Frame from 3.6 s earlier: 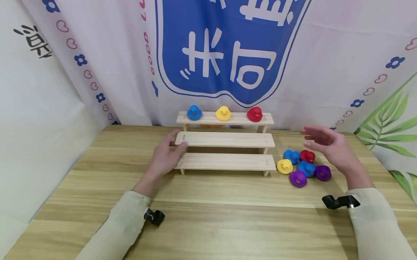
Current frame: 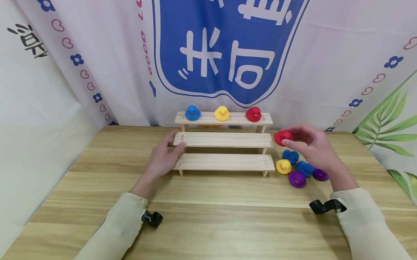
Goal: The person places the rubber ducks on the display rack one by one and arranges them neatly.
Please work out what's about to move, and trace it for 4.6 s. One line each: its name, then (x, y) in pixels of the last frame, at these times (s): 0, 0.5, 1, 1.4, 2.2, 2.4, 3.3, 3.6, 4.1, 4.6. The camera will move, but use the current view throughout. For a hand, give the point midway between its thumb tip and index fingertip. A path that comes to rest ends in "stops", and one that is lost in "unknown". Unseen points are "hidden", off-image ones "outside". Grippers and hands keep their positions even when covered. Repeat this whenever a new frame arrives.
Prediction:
red rubber duck: (283, 138) (272, 140) (264, 142) (258, 144) (245, 144) (239, 143) (214, 139) (206, 138) (199, 137) (196, 137)
right hand: (278, 136) (268, 138) (261, 141) (253, 144) (239, 143) (232, 141) (207, 137) (199, 136) (190, 134) (188, 134)

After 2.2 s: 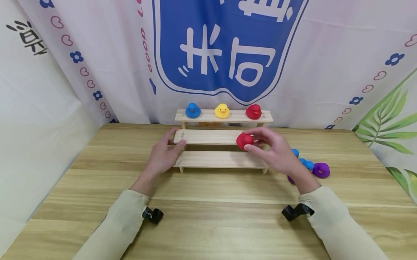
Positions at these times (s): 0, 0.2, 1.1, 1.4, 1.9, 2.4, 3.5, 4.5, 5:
red rubber duck: (245, 142) (239, 141) (214, 136) (206, 136) (199, 134) (196, 134) stops
right hand: (240, 141) (232, 139) (208, 135) (199, 134) (190, 132) (188, 132) (197, 131) (229, 130) (250, 129)

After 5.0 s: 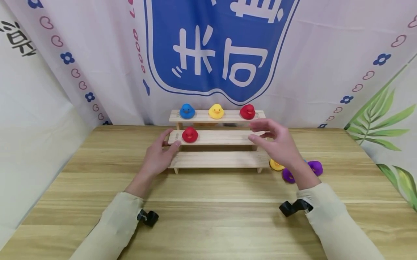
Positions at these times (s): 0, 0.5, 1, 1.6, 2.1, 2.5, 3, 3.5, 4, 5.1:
blue rubber duck: (284, 153) (284, 153) (284, 153) (284, 153) (284, 153) (284, 152) (284, 151) (285, 146) (283, 140) (261, 137)
right hand: (244, 129) (266, 129) (279, 136) (281, 144) (278, 149) (278, 152) (278, 151) (278, 146) (277, 139) (254, 136)

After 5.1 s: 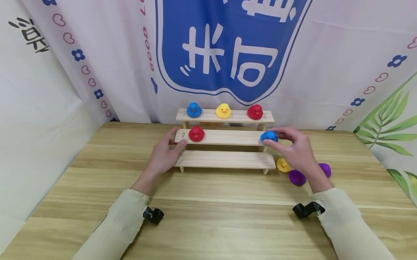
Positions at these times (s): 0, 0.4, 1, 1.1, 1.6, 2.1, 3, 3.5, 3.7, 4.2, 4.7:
blue rubber duck: (269, 138) (258, 137) (242, 136) (240, 136) (229, 136) (224, 135) stops
right hand: (261, 136) (250, 136) (234, 134) (232, 134) (220, 135) (216, 134) (222, 133) (239, 132) (246, 134) (270, 136) (281, 141)

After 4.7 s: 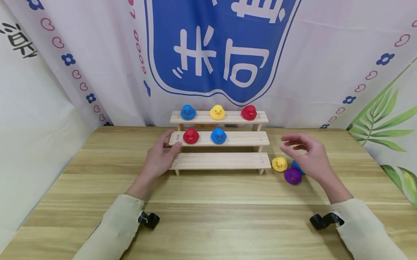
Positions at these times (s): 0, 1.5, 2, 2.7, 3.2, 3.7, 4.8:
yellow rubber duck: (280, 164) (279, 164) (280, 162) (282, 153) (284, 147) (276, 139) (255, 136)
right hand: (275, 141) (270, 162) (270, 161) (273, 152) (276, 145) (269, 137) (248, 134)

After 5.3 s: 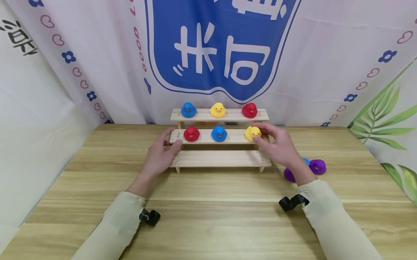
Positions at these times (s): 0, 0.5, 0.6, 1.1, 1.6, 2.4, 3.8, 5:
right hand: (246, 131) (246, 130) (246, 130) (252, 130) (257, 127) (282, 131) (312, 162) (308, 164)

